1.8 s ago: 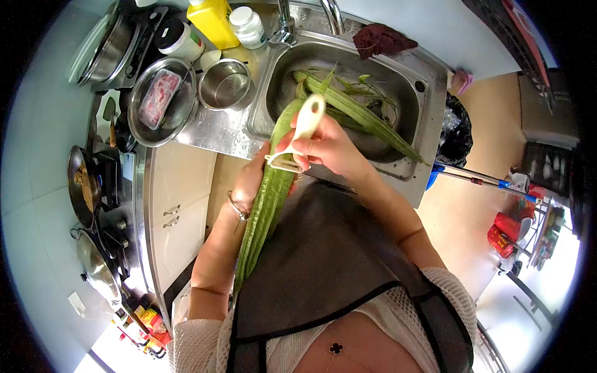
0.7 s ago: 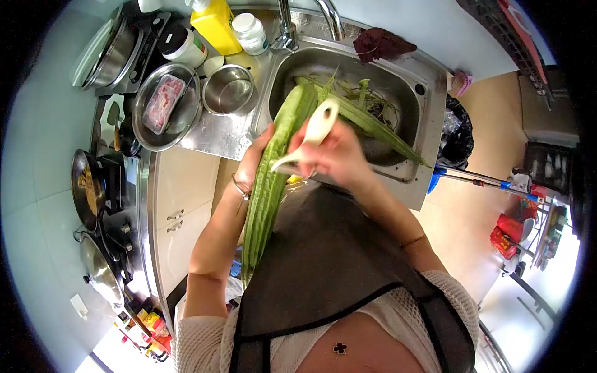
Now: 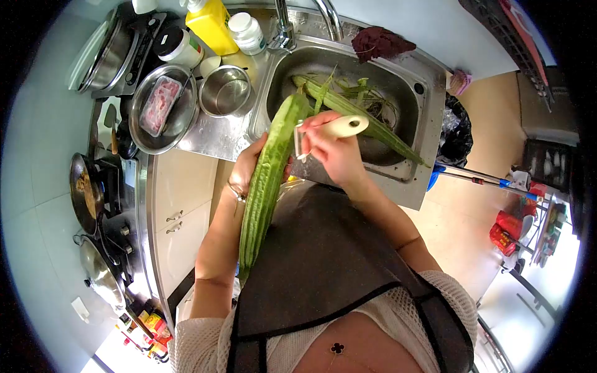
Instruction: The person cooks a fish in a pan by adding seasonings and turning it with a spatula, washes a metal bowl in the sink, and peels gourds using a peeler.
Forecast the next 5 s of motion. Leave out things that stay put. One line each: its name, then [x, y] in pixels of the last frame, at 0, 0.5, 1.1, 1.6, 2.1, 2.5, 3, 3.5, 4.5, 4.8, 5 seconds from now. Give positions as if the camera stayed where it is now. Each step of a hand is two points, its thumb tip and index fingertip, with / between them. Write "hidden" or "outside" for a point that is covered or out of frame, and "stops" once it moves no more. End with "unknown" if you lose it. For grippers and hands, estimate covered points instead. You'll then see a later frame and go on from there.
long green ridged gourd: [268, 175] [270, 179] [273, 188] [279, 185] [266, 173] [280, 183] [275, 181] [274, 184] [282, 194] [282, 194] [286, 197]
cream Y-shaped peeler: [326, 131] [346, 86] [347, 98] [355, 98] [362, 89] [311, 129] [317, 130] [358, 110] [307, 138] [341, 114] [336, 109]
left hand: [263, 132]/[288, 143] [267, 131]/[291, 147] [273, 142]/[292, 155] [289, 164]/[290, 146] [270, 124]/[291, 130] [281, 120]/[308, 129] [273, 133]/[299, 146] [276, 135]/[300, 148] [283, 142]/[306, 151] [283, 145]/[306, 157] [290, 150]/[311, 160]
right hand: [311, 129]/[313, 123] [341, 82]/[342, 81] [343, 93]/[342, 94] [350, 97]/[349, 98] [369, 81]/[367, 80] [309, 132]/[305, 124] [318, 130]/[313, 123] [364, 104]/[360, 105] [305, 145]/[302, 139] [339, 116]/[339, 115] [338, 103]/[338, 102]

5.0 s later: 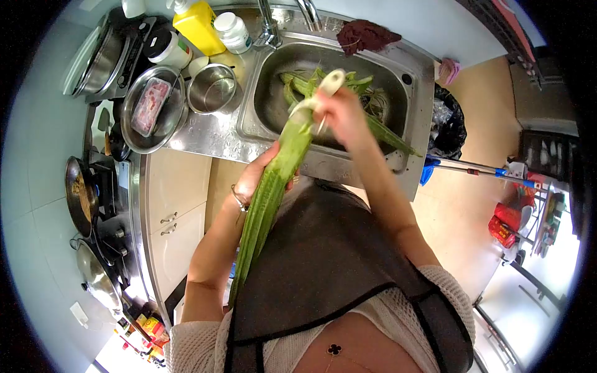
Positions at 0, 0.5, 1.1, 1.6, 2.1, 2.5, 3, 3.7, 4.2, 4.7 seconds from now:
long green ridged gourd: [271, 188] [266, 178] [272, 190] [276, 195] [283, 194] [282, 196] [281, 192] [239, 111] [288, 142] [279, 142]
cream Y-shaped peeler: [319, 98] [338, 109] [355, 101] [342, 101] [342, 93] [347, 94] [337, 89] [365, 97] [315, 139] [334, 120]
left hand: [274, 141]/[296, 151] [272, 133]/[293, 141] [270, 140]/[295, 157] [276, 144]/[304, 162] [285, 147]/[313, 163] [292, 154]/[306, 142] [300, 158]/[301, 141] [256, 82]/[241, 56] [316, 164]/[268, 116] [292, 91]/[311, 105]
right hand: [321, 92]/[320, 92] [347, 101]/[345, 99] [353, 94]/[349, 96] [344, 95]/[343, 99] [348, 87]/[343, 89] [350, 89]/[348, 92] [339, 81]/[334, 81] [360, 93]/[361, 84] [301, 81]/[281, 91] [320, 106]/[317, 110]

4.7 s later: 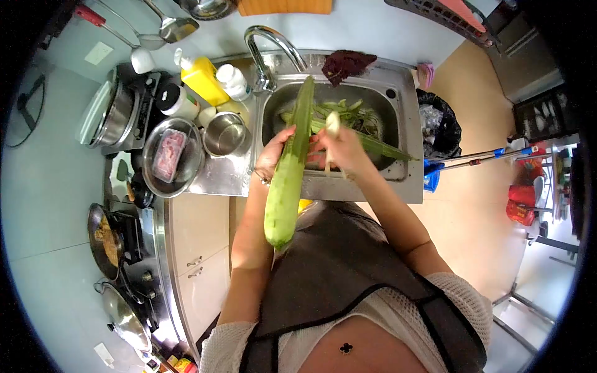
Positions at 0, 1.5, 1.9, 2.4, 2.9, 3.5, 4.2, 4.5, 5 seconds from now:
long green ridged gourd: [290, 170] [280, 180] [287, 191] [268, 187] [282, 184] [276, 190] [285, 197] [281, 194] [280, 184]
cream Y-shaped peeler: [332, 142] [308, 128] [336, 108] [365, 84] [310, 132] [376, 95] [329, 105] [363, 94] [306, 135]
left hand: [293, 125]/[311, 133] [277, 140]/[297, 144] [292, 154]/[310, 164] [268, 152]/[289, 157] [282, 141]/[303, 148] [277, 154]/[296, 160] [286, 154]/[305, 165] [282, 161]/[302, 172] [278, 144]/[300, 155]
right hand: [319, 133]/[317, 137] [306, 131]/[304, 118] [331, 104]/[333, 103] [357, 90]/[361, 79] [307, 130]/[308, 116] [370, 102]/[375, 90] [327, 105]/[326, 101] [364, 103]/[367, 97] [305, 134]/[303, 133]

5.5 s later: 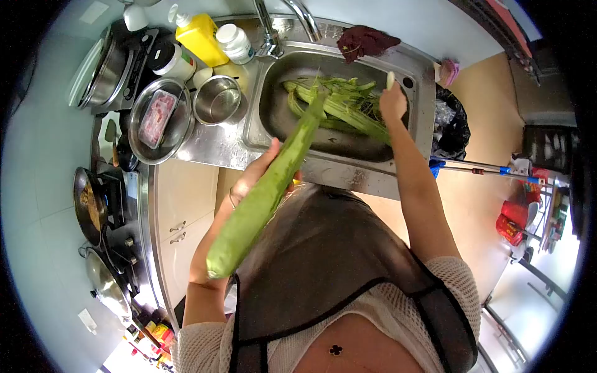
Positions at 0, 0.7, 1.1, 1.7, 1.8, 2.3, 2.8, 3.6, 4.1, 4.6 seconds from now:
long green ridged gourd: [273, 181] [278, 181] [280, 170] [284, 170] [285, 167] [284, 174] [291, 169] [313, 170] [301, 170] [300, 174]
cream Y-shaped peeler: [389, 86] [336, 86] [308, 119] [369, 77] [334, 111] [388, 71] [325, 103] [341, 71] [363, 84] [322, 100]
left hand: [277, 143]/[297, 161] [278, 132]/[300, 141] [280, 121]/[304, 132] [281, 124]/[304, 139] [284, 121]/[305, 135] [283, 133]/[307, 147] [289, 129]/[309, 142] [304, 116]/[335, 134] [298, 112]/[321, 121] [298, 113]/[319, 122]
right hand: [383, 90]/[393, 84] [327, 88]/[331, 81] [307, 122]/[303, 116] [366, 75]/[364, 71] [334, 110]/[328, 103] [381, 68]/[390, 67] [327, 99]/[325, 96] [327, 70]/[331, 73] [360, 84]/[359, 78] [323, 96]/[321, 86]

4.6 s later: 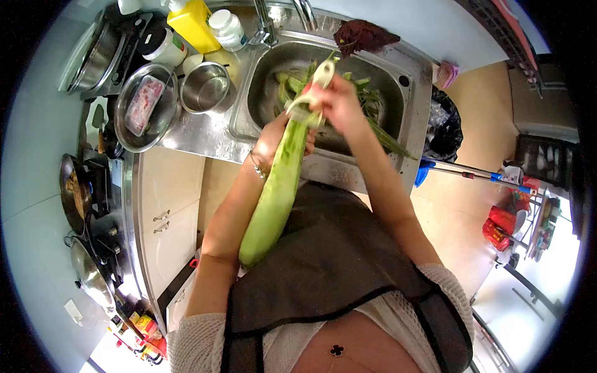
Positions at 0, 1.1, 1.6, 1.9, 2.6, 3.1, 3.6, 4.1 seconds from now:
long green ridged gourd: [285, 168] [275, 166] [267, 166] [275, 173] [268, 175] [273, 167] [289, 159] [292, 158]
cream Y-shaped peeler: [313, 92] [370, 58] [290, 145] [315, 91] [281, 145] [379, 49] [358, 42] [310, 150]
left hand: [287, 105]/[308, 115] [274, 104]/[299, 122] [268, 101]/[292, 110] [283, 111]/[298, 124] [272, 106]/[295, 115] [280, 114]/[301, 125] [309, 89]/[321, 105] [305, 88]/[324, 113]
right hand: [314, 88]/[313, 77] [368, 64]/[375, 53] [287, 153]/[285, 131] [310, 93]/[313, 79] [278, 154]/[276, 141] [369, 50]/[380, 47] [339, 42]/[348, 41] [305, 159]/[300, 153]

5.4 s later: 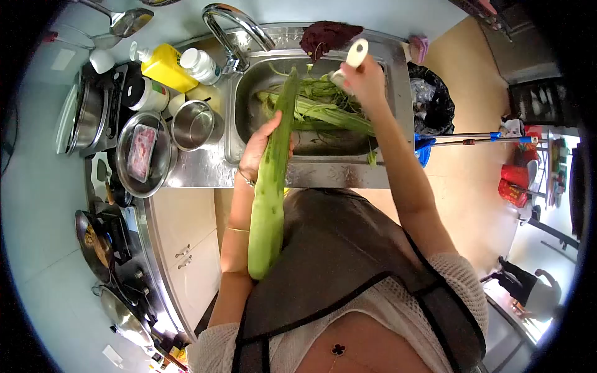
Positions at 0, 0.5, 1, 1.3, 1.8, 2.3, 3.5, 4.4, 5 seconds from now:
long green ridged gourd: [271, 175] [275, 171] [274, 175] [278, 173] [279, 173] [284, 177] [265, 156] [287, 178] [283, 179]
cream Y-shaped peeler: [350, 64] [287, 127] [325, 66] [285, 119] [343, 56] [352, 60] [340, 82] [335, 61] [317, 70]
left hand: [274, 112]/[287, 129] [273, 105]/[296, 111] [271, 117]/[292, 114] [267, 110]/[288, 112] [272, 110]/[294, 114] [287, 118]/[303, 121] [258, 104]/[280, 104] [282, 118]/[300, 124] [277, 125]/[293, 128]
right hand: [341, 66]/[348, 59] [285, 127]/[279, 121] [320, 72]/[320, 65] [280, 120]/[277, 117] [336, 60]/[339, 54] [346, 58]/[350, 58] [334, 85]/[332, 71] [331, 61]/[333, 56] [311, 73]/[312, 69]

